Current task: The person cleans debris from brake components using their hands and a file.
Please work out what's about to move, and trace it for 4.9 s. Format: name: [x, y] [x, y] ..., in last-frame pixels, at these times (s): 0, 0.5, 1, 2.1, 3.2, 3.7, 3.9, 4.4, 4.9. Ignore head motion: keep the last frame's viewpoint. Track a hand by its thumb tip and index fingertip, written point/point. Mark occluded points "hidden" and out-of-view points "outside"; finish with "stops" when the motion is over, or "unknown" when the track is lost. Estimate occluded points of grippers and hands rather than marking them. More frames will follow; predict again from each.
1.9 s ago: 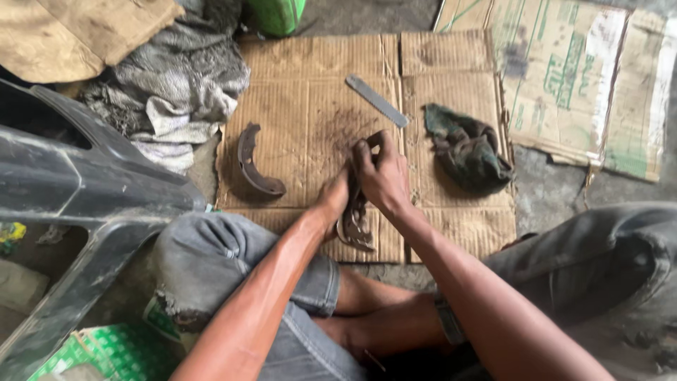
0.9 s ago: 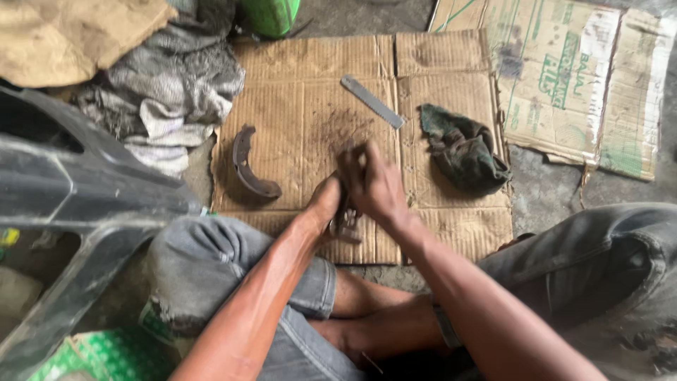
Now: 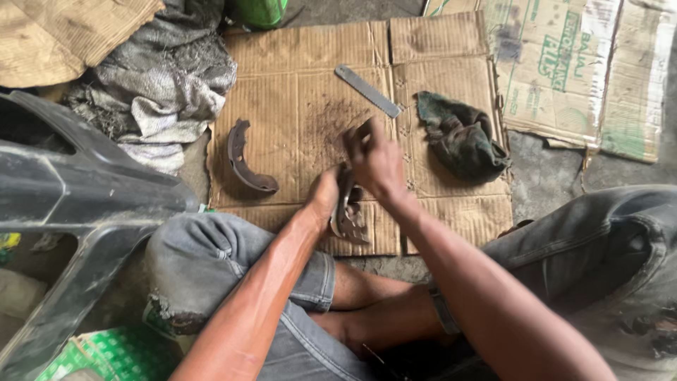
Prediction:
small dark piece of sandpaper: [353, 140] [344, 159] [369, 130] [359, 153] [359, 158] [361, 153] [364, 142] [363, 144] [358, 150]
left hand: [342, 162]/[358, 178] [333, 156]/[358, 178] [337, 147]/[355, 173] [335, 149]/[353, 180] [335, 152]/[357, 173] [339, 148]/[358, 163] [344, 151]/[359, 175] [348, 148]/[364, 169] [344, 150]/[361, 164]
right hand: [348, 130]/[357, 134] [338, 152]/[348, 146] [375, 116]/[378, 121] [365, 152]/[362, 149] [362, 160]/[367, 150] [358, 148]/[366, 140] [364, 134]/[365, 132] [356, 135]/[362, 135] [353, 140]/[359, 144]

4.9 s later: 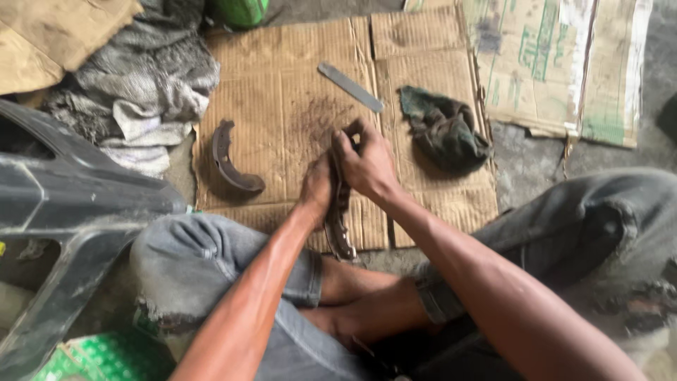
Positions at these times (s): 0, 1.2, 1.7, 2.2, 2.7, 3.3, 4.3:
curved metal brake shoe: [337, 212] [339, 211] [330, 205] [335, 204] [329, 200] [337, 217] [329, 201]
small dark piece of sandpaper: [345, 144] [346, 146] [363, 145] [342, 152] [335, 156] [341, 139] [340, 161]
left hand: [331, 145]/[349, 159] [330, 145]/[354, 156] [324, 138]/[337, 166] [324, 144]/[341, 164] [318, 132]/[336, 149] [337, 144]/[358, 162] [319, 130]/[337, 149]
right hand: [339, 134]/[346, 138] [342, 129]/[346, 137] [367, 115]/[366, 127] [343, 137]/[348, 140] [335, 137]/[339, 138] [335, 123]/[340, 127] [339, 137]/[342, 144]

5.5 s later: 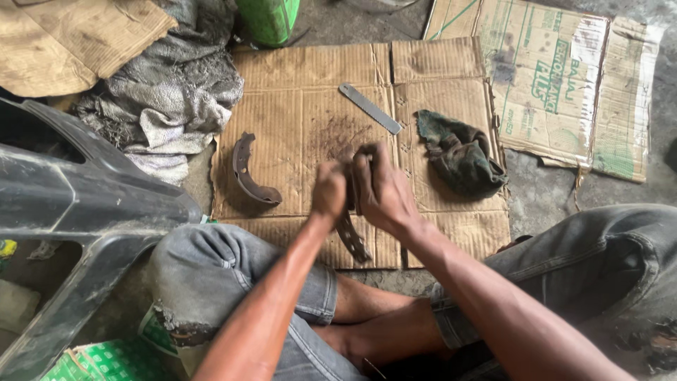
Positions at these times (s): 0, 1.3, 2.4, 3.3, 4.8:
curved metal brake shoe: [346, 220] [341, 183] [348, 184] [348, 182] [352, 179]
left hand: [350, 160]/[358, 181] [341, 155]/[343, 168] [348, 158]/[354, 171] [348, 158]/[353, 172] [349, 141]/[359, 151]
right hand: [361, 158]/[360, 155] [357, 156]/[352, 175] [359, 162]/[354, 176] [367, 166]/[356, 172] [370, 145]/[372, 151]

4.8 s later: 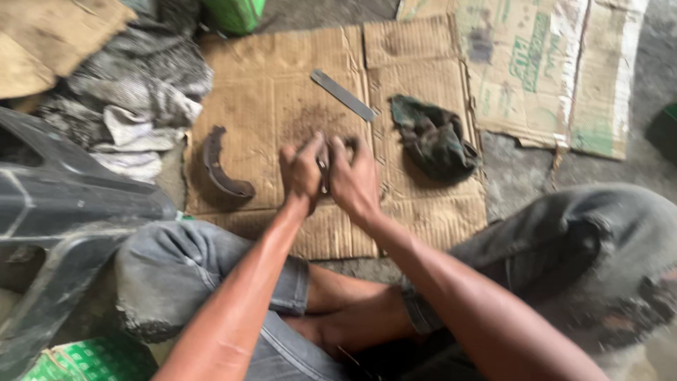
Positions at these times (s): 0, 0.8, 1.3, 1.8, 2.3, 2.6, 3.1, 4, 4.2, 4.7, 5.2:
curved metal brake shoe: [323, 173] [321, 172] [320, 168] [324, 170] [332, 180] [323, 188] [302, 190] [305, 181] [303, 174] [314, 179] [316, 174]
small dark piece of sandpaper: [330, 169] [327, 168] [323, 171] [329, 157] [355, 147] [357, 154] [370, 156] [327, 175] [316, 181] [333, 181] [327, 176]
left hand: [317, 133]/[329, 144] [308, 130]/[322, 153] [308, 131]/[323, 153] [310, 130]/[325, 154] [308, 136]/[310, 168] [295, 143]/[297, 158] [275, 139]/[281, 139] [300, 152]/[275, 134] [305, 156]/[276, 137] [310, 159]/[280, 131] [312, 155]/[284, 128]
right hand: [337, 137]/[342, 143] [333, 137]/[338, 140] [331, 150]/[336, 156] [333, 135]/[338, 146] [359, 121]/[364, 127] [357, 127]/[368, 131] [369, 132]/[380, 134] [326, 173]/[319, 175] [322, 179]/[312, 173] [349, 168]/[343, 172] [332, 171]/[325, 171]

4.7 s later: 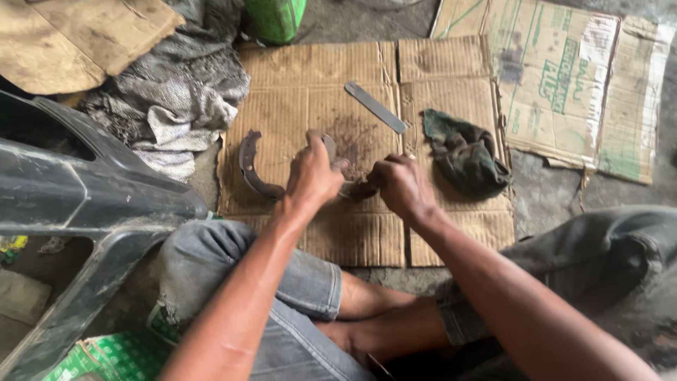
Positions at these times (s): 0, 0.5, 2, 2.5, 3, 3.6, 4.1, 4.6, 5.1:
curved metal brake shoe: [345, 185] [348, 181] [346, 184] [350, 178] [347, 185] [364, 177] stops
small dark piece of sandpaper: [364, 188] [358, 183] [370, 183] [361, 184] [391, 162] [371, 172] [374, 171] [373, 178] [371, 163]
left hand: [342, 166]/[315, 137] [344, 161]/[320, 134] [342, 160]/[317, 135] [350, 161]/[326, 139] [346, 165]/[313, 133] [349, 188]/[346, 132] [348, 178]/[340, 123] [349, 178]/[342, 128] [346, 180]/[344, 129]
right hand: [380, 176]/[374, 180] [363, 178]/[357, 178] [379, 175]/[378, 172] [369, 179]/[364, 176] [385, 154]/[394, 157] [364, 164]/[374, 163] [367, 167]/[374, 169] [368, 172]/[377, 173] [369, 161]/[374, 159]

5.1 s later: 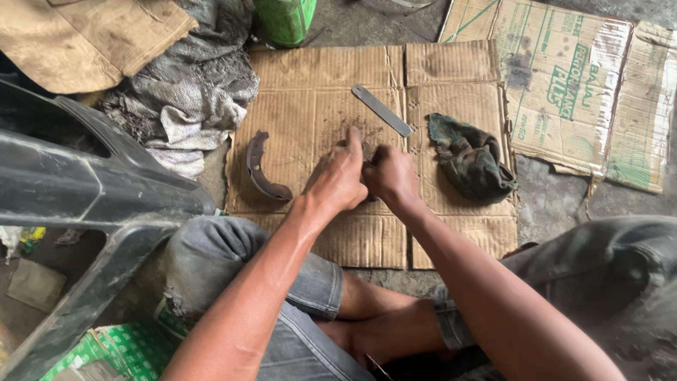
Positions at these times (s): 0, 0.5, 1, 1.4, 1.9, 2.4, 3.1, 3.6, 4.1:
curved metal brake shoe: [366, 178] [373, 186] [362, 187] [361, 182] [355, 179] [347, 182] [350, 184] [351, 188] [342, 180]
small dark piece of sandpaper: [370, 166] [376, 155] [396, 181] [371, 168] [365, 178] [358, 188] [360, 183] [376, 181] [357, 188]
left hand: [345, 182]/[344, 132] [358, 189]/[352, 135] [341, 191]/[340, 141] [344, 195]/[339, 144] [342, 194]/[333, 140] [341, 196]/[332, 140] [336, 202]/[328, 155] [328, 199]/[323, 155] [335, 205]/[328, 149]
right hand: [368, 164]/[374, 162] [372, 146]/[378, 145] [392, 173]/[404, 173] [365, 160]/[378, 158] [360, 171]/[372, 168] [352, 181]/[364, 179] [353, 176]/[360, 181] [380, 168]/[383, 163] [355, 183]/[367, 186]

